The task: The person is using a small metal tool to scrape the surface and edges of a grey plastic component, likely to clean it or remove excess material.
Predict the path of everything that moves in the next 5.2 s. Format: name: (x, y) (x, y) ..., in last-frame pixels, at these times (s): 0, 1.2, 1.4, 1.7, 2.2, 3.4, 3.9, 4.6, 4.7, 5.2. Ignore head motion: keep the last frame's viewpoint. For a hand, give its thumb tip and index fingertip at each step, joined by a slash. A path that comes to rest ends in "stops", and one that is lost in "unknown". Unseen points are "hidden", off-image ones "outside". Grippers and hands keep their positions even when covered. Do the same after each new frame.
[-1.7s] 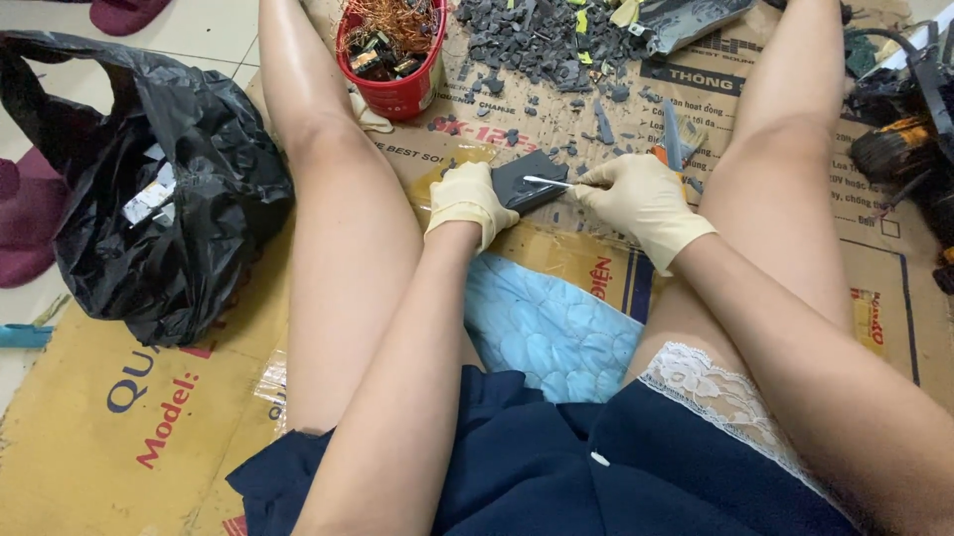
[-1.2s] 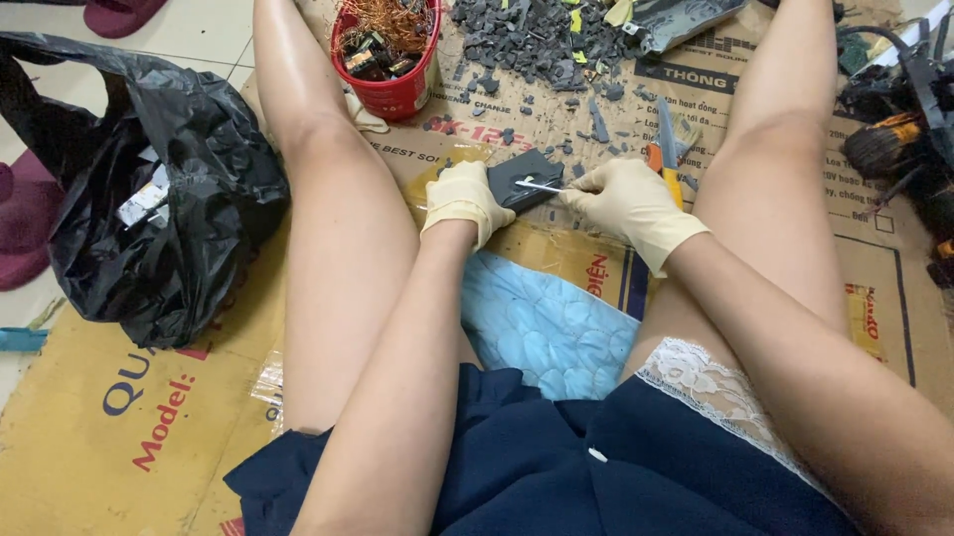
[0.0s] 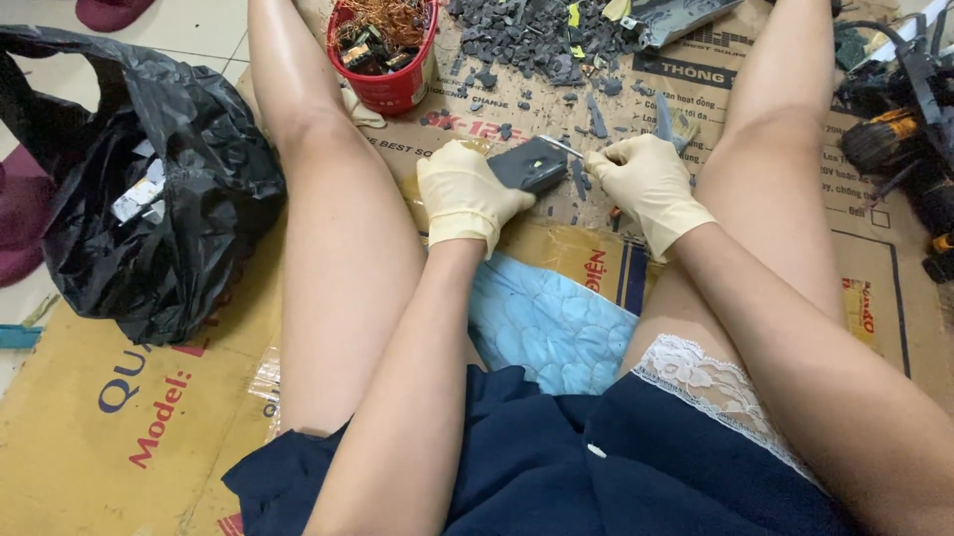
grey plastic component: (517, 171) (509, 155) (507, 158) (521, 165) (520, 162) (491, 169) (493, 164) (499, 167) (499, 168) (505, 161)
orange-handled screwdriver: (592, 161) (597, 153) (601, 159) (610, 158) (560, 198) hidden (520, 180) (504, 189) (507, 192) (518, 195)
left hand: (535, 198)/(481, 171) (482, 134)/(471, 154) (500, 180)/(479, 167) (517, 195)/(500, 164) (512, 196)/(487, 176) (490, 200)/(457, 180) (493, 197)/(455, 183) (496, 197)/(459, 188) (491, 198)/(458, 186) (484, 157)/(489, 151)
right hand: (594, 160)/(597, 178) (594, 152)/(596, 173) (604, 160)/(605, 169) (616, 161)/(611, 159) (567, 202)/(560, 189) (514, 165)/(538, 154) (519, 183)/(524, 193) (491, 193)/(497, 182) (490, 196)/(497, 186) (496, 199)/(505, 182)

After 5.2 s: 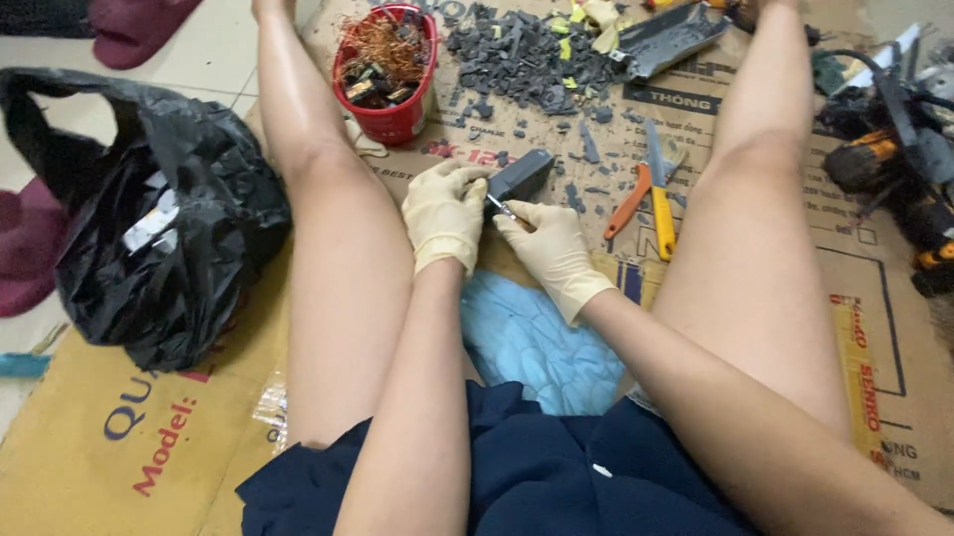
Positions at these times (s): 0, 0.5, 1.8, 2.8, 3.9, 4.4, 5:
orange-handled screwdriver: (517, 219) (513, 215) (503, 218) (544, 187) (543, 189) (540, 189) (552, 180)
left hand: (484, 184)/(488, 178) (483, 183)/(484, 181) (457, 178)/(460, 158) (527, 192)/(510, 136) (525, 197)/(525, 183) (520, 196)/(521, 170) (542, 205)/(511, 179)
right hand: (496, 224)/(504, 207) (498, 225)/(503, 205) (491, 231)/(497, 215) (544, 170)/(532, 204) (515, 186)/(533, 215) (518, 195)/(530, 214) (541, 174)/(548, 202)

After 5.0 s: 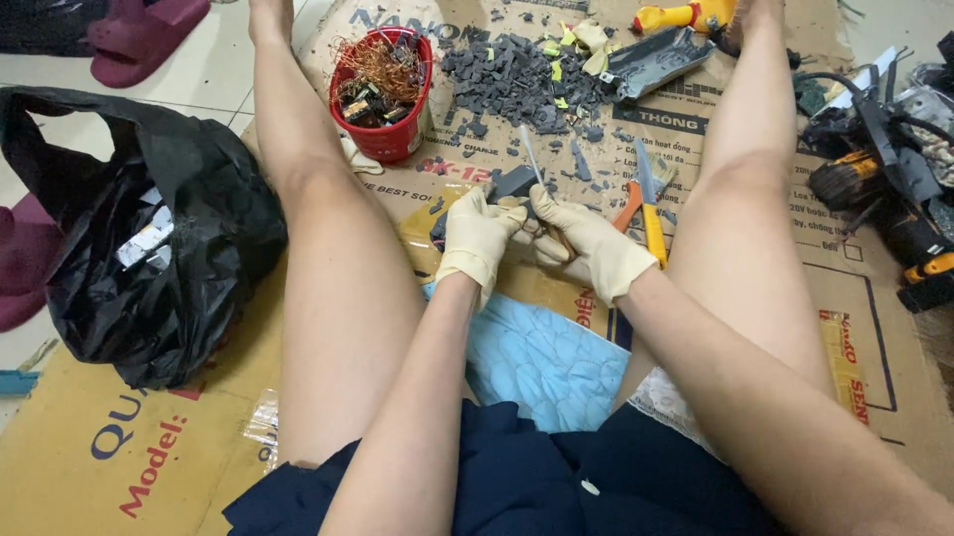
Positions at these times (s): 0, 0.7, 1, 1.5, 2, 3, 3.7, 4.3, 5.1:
orange-handled screwdriver: (541, 189) (557, 182) (600, 165) (598, 181) (571, 215) (538, 166) (536, 179) (561, 176) (568, 216)
left hand: (530, 214)/(500, 188) (559, 211)/(529, 189) (600, 226)/(577, 183) (586, 219)/(570, 187) (553, 228)/(537, 197) (517, 184)/(506, 181) (522, 197)/(504, 196) (542, 204)/(534, 198) (532, 238)/(520, 231)
right hand: (530, 183)/(537, 211) (529, 192)/(549, 215) (574, 181)/(594, 204) (581, 191)/(604, 220) (548, 200)/(541, 233) (514, 164)/(524, 198) (507, 184)/(517, 204) (525, 171)/(537, 199) (541, 221)/(555, 236)

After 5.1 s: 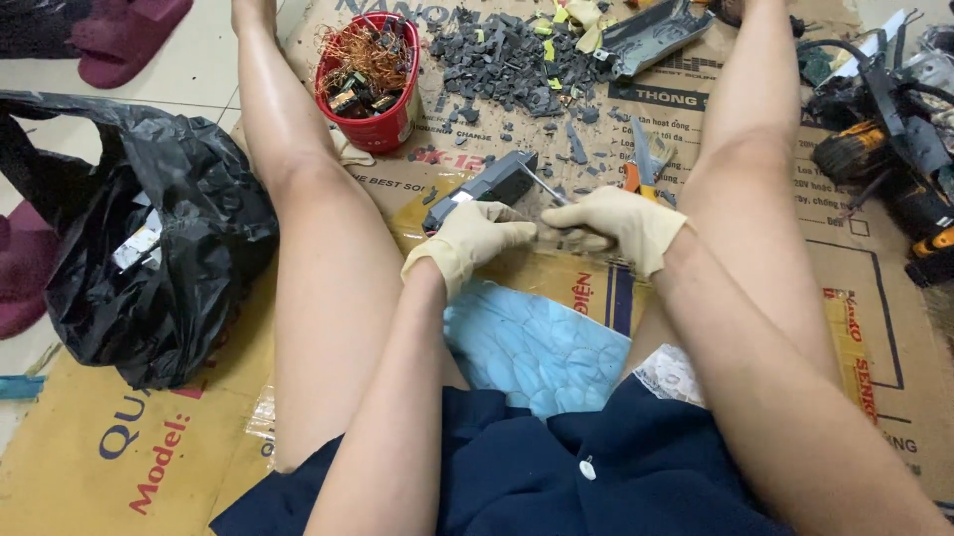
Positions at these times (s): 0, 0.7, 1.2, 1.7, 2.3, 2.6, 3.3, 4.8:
grey plastic component: (480, 194) (483, 192) (486, 203) (508, 201) (562, 200) (540, 230) (533, 239) (522, 239)
orange-handled screwdriver: (572, 210) (546, 191) (540, 187) (575, 186) (605, 176) (572, 204) (589, 204) (566, 209)
left hand: (537, 233)/(524, 226) (478, 223)/(450, 211) (492, 220)/(462, 201) (488, 188)/(481, 139) (552, 142)/(519, 168) (568, 189)/(566, 216) (579, 226)/(548, 244) (566, 230)/(536, 244)
right hand: (545, 216)/(559, 231) (539, 196)/(530, 187) (542, 195)/(531, 177) (560, 242)/(572, 214) (561, 217)/(595, 213) (537, 241)/(573, 237) (581, 208)/(568, 200) (551, 213)/(533, 188)

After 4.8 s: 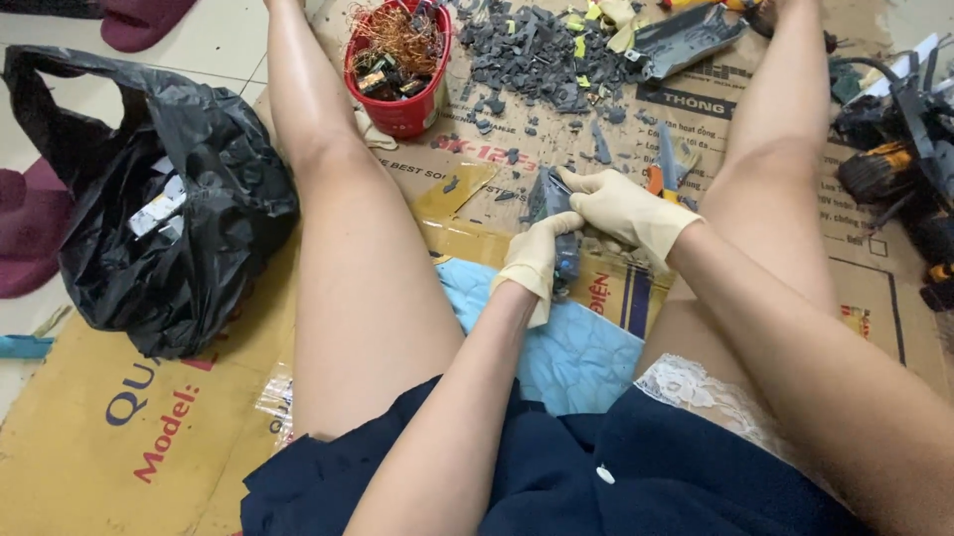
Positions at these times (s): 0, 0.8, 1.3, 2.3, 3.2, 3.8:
orange-handled screwdriver: (593, 201) (647, 153) (623, 168) (607, 203) stops
left hand: (595, 221)/(559, 235) (579, 222)/(580, 239) (596, 233)/(563, 240) stops
right hand: (579, 204)/(561, 178) (648, 171)/(607, 156) (626, 173)/(602, 150) (588, 213)/(575, 198) (584, 213)/(572, 199) (596, 217)/(581, 205)

